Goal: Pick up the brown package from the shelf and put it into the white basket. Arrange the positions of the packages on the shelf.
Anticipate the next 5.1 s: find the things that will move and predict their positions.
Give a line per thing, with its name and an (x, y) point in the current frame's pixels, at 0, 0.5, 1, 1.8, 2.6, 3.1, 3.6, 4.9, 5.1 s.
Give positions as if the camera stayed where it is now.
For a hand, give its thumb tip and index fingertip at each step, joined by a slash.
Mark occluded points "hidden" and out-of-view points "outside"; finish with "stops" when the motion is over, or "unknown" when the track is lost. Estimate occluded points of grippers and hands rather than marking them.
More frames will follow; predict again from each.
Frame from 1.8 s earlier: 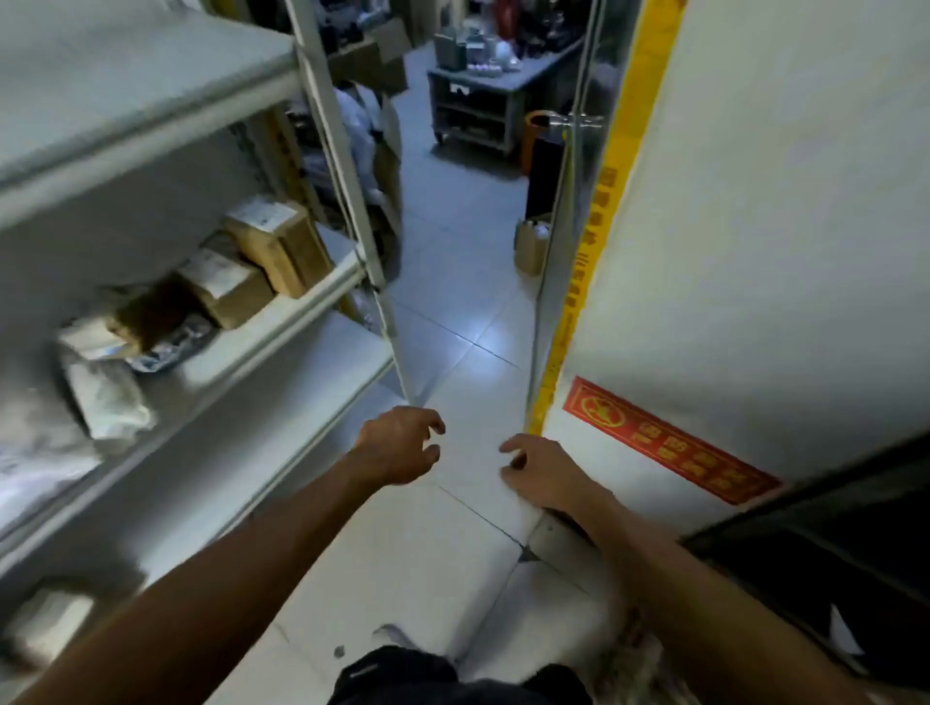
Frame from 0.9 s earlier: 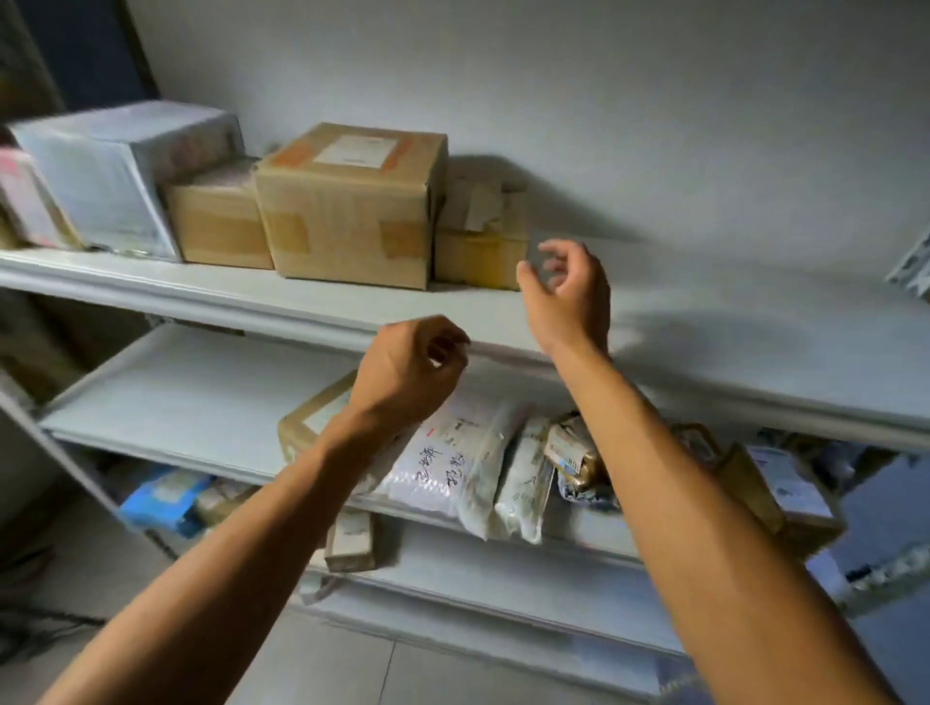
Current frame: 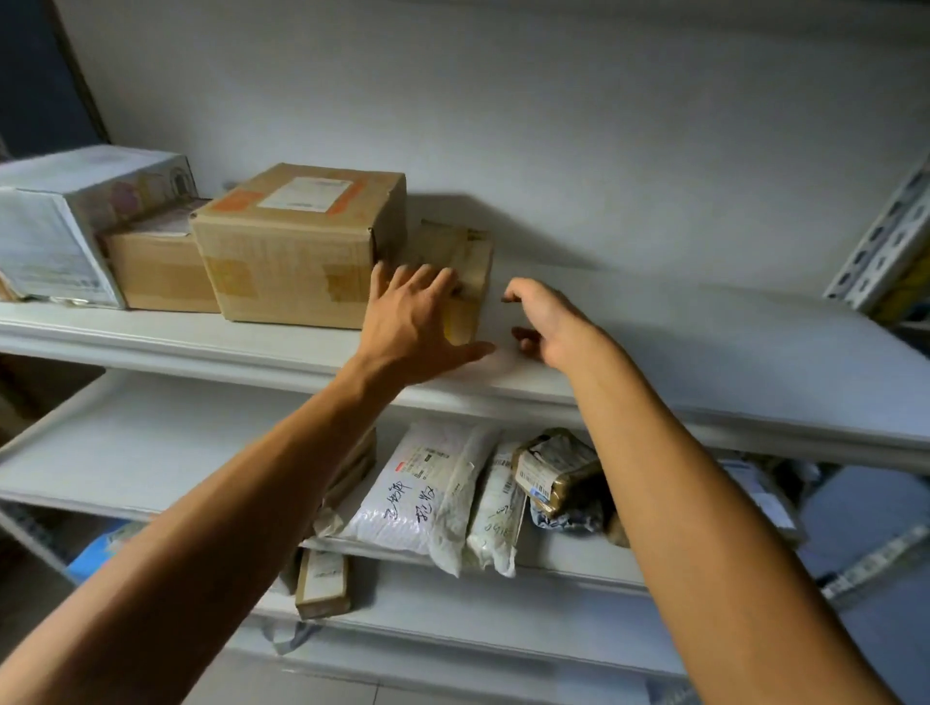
flat brown box with torn label: (453, 276) (488, 318) (589, 352) hidden hidden hidden hidden hidden hidden
left hand: (491, 352)/(455, 292) (400, 306)/(414, 311) (521, 374)/(516, 314) unknown
right hand: (499, 290)/(501, 302) (532, 270)/(580, 252) (600, 311)/(738, 264) unknown

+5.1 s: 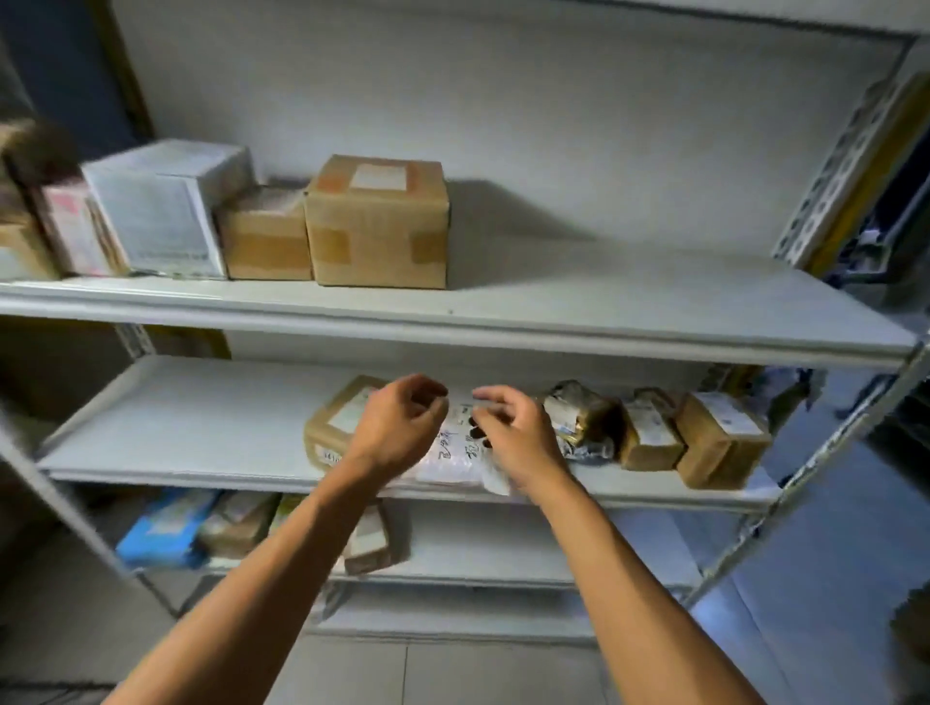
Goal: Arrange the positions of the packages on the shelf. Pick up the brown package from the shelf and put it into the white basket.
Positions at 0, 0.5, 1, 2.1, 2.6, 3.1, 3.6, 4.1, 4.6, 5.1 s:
large brown box with orange markings: (379, 221) (383, 217) (407, 249) (512, 156) (635, 216) (586, 242) stops
small brown box with check-marked white label: (266, 233) (266, 233) (266, 233) (266, 233) (266, 233) (266, 233) (273, 220) (234, 217) (400, 280) (727, 534)
left hand: (447, 400)/(451, 397) (358, 190)/(299, 186) (334, 205)/(333, 206) (455, 173)/(417, 118) (618, 227)/(623, 202) (492, 255)/(498, 237) (253, 271)/(250, 259) (196, 241)/(196, 261) (354, 323)/(343, 312) (657, 495)/(672, 523)
right hand: (475, 414)/(469, 401) (418, 197)/(443, 196) (488, 207)/(472, 230) (563, 226)/(619, 186) (674, 214)/(702, 229) (577, 227)/(629, 203) (270, 171)/(307, 194) (296, 206)/(325, 185) (441, 263)/(487, 249) (791, 512)/(844, 505)

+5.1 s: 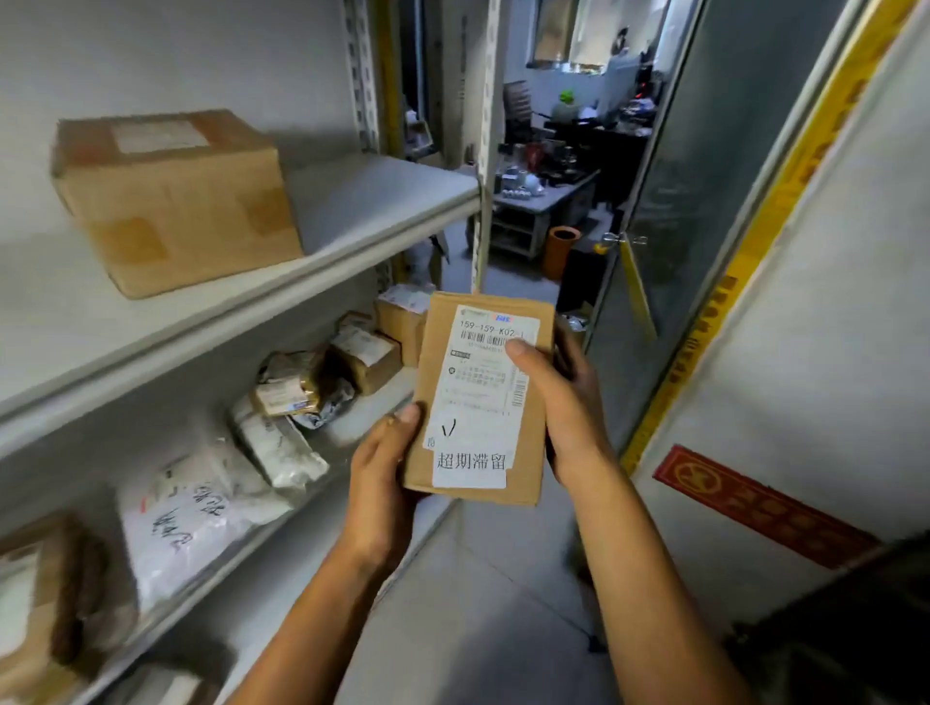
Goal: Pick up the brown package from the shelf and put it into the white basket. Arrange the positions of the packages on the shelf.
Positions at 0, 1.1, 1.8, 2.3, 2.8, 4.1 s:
small brown box with check-marked white label: (481, 398) outside outside outside outside hidden
left hand: (422, 412)/(444, 418) outside outside outside outside (275, 537)/(270, 525)
right hand: (504, 351)/(523, 323) outside outside outside outside (312, 526)/(295, 513)

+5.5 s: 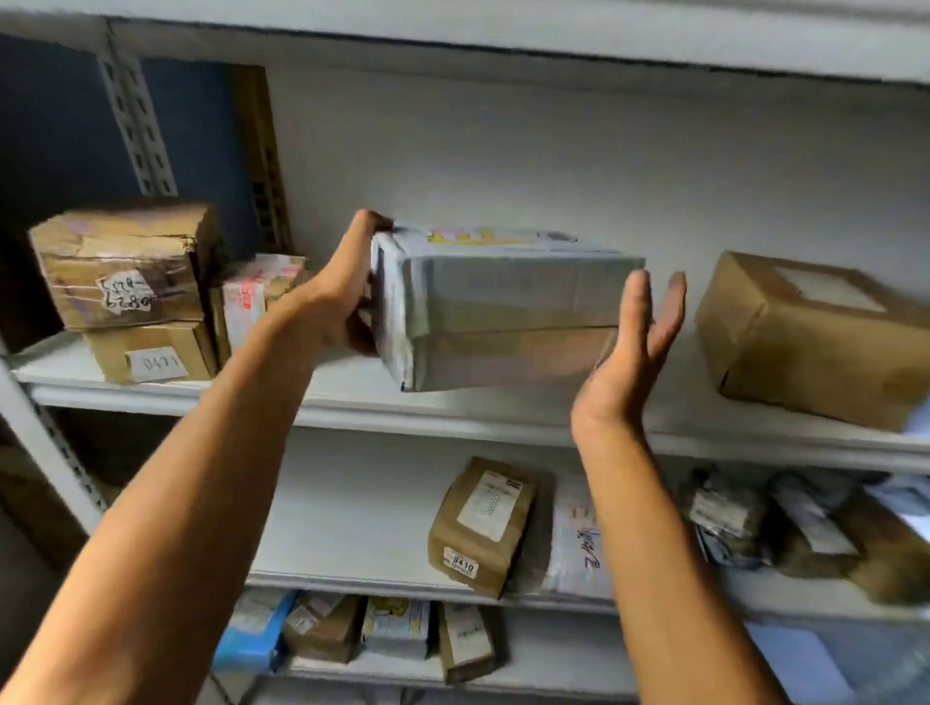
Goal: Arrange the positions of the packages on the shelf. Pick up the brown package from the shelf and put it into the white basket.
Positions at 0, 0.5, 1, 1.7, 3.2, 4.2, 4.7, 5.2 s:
white printed carton: (501, 308) (623, 319) (638, 353) (676, 318) (676, 318) hidden hidden hidden
small brown box with red-and-white tape: (257, 298) (257, 298) (257, 298) (257, 298) (440, 389) outside hidden hidden
left hand: (393, 224)/(403, 289) (578, 381)/(564, 293) (693, 475)/(704, 477) (579, 344)/(593, 297) (374, 337)/(419, 372) outside unknown
right hand: (620, 275)/(665, 269) (756, 318)/(674, 331) (716, 371)/(676, 357) (625, 342)/(696, 294) (461, 343)/(488, 338) unknown

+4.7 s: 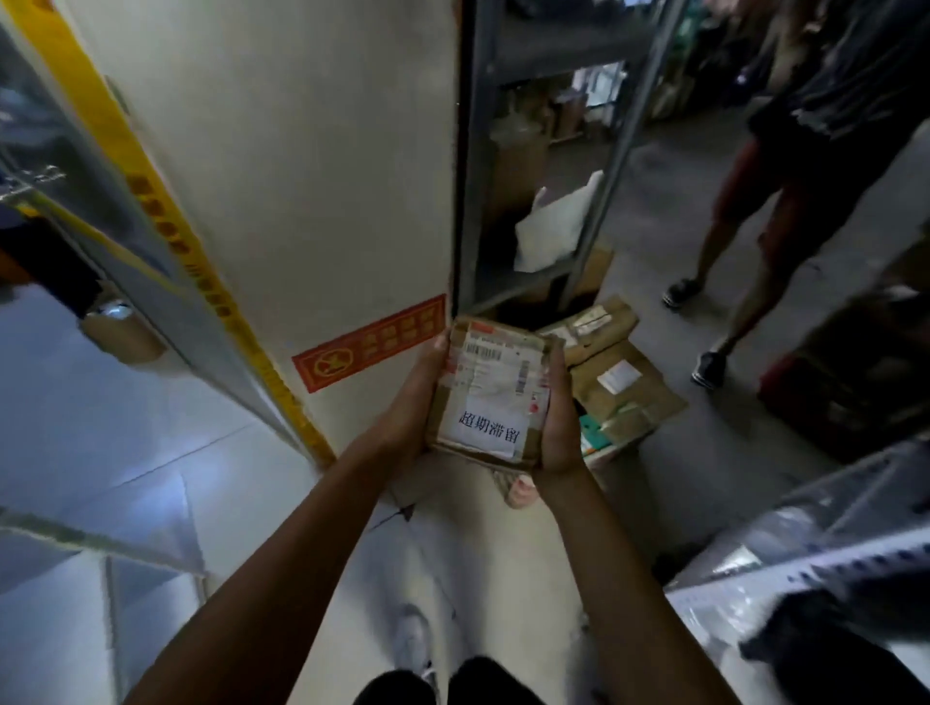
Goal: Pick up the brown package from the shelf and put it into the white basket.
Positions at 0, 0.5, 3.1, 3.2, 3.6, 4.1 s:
small brown box with red-and-white tape: (491, 394) (568, 388) (533, 474) (539, 462) (557, 419) hidden
left hand: (449, 344)/(482, 363) (559, 338)/(570, 361) (522, 467)/(516, 470) (524, 460)/(517, 463) (527, 424)/(530, 423) (504, 379)/(505, 375)
right hand: (549, 354)/(507, 349) (617, 372)/(588, 373) unknown

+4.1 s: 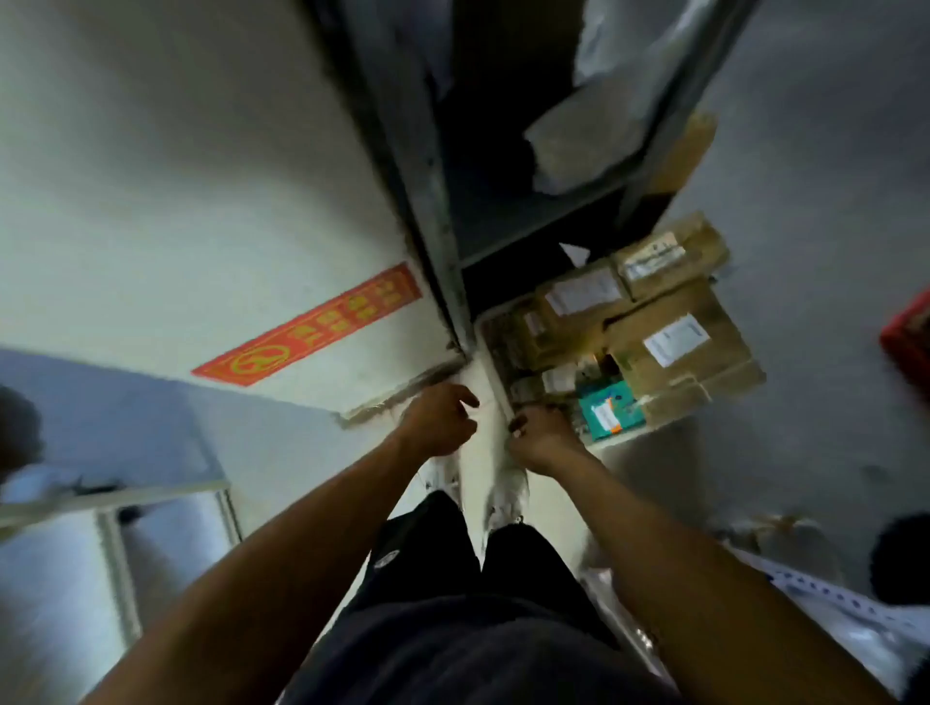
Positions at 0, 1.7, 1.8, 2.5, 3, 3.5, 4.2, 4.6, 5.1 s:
worn brown box with handwritten numbers: hidden hidden hidden hidden hidden hidden outside (245, 689) (470, 542)

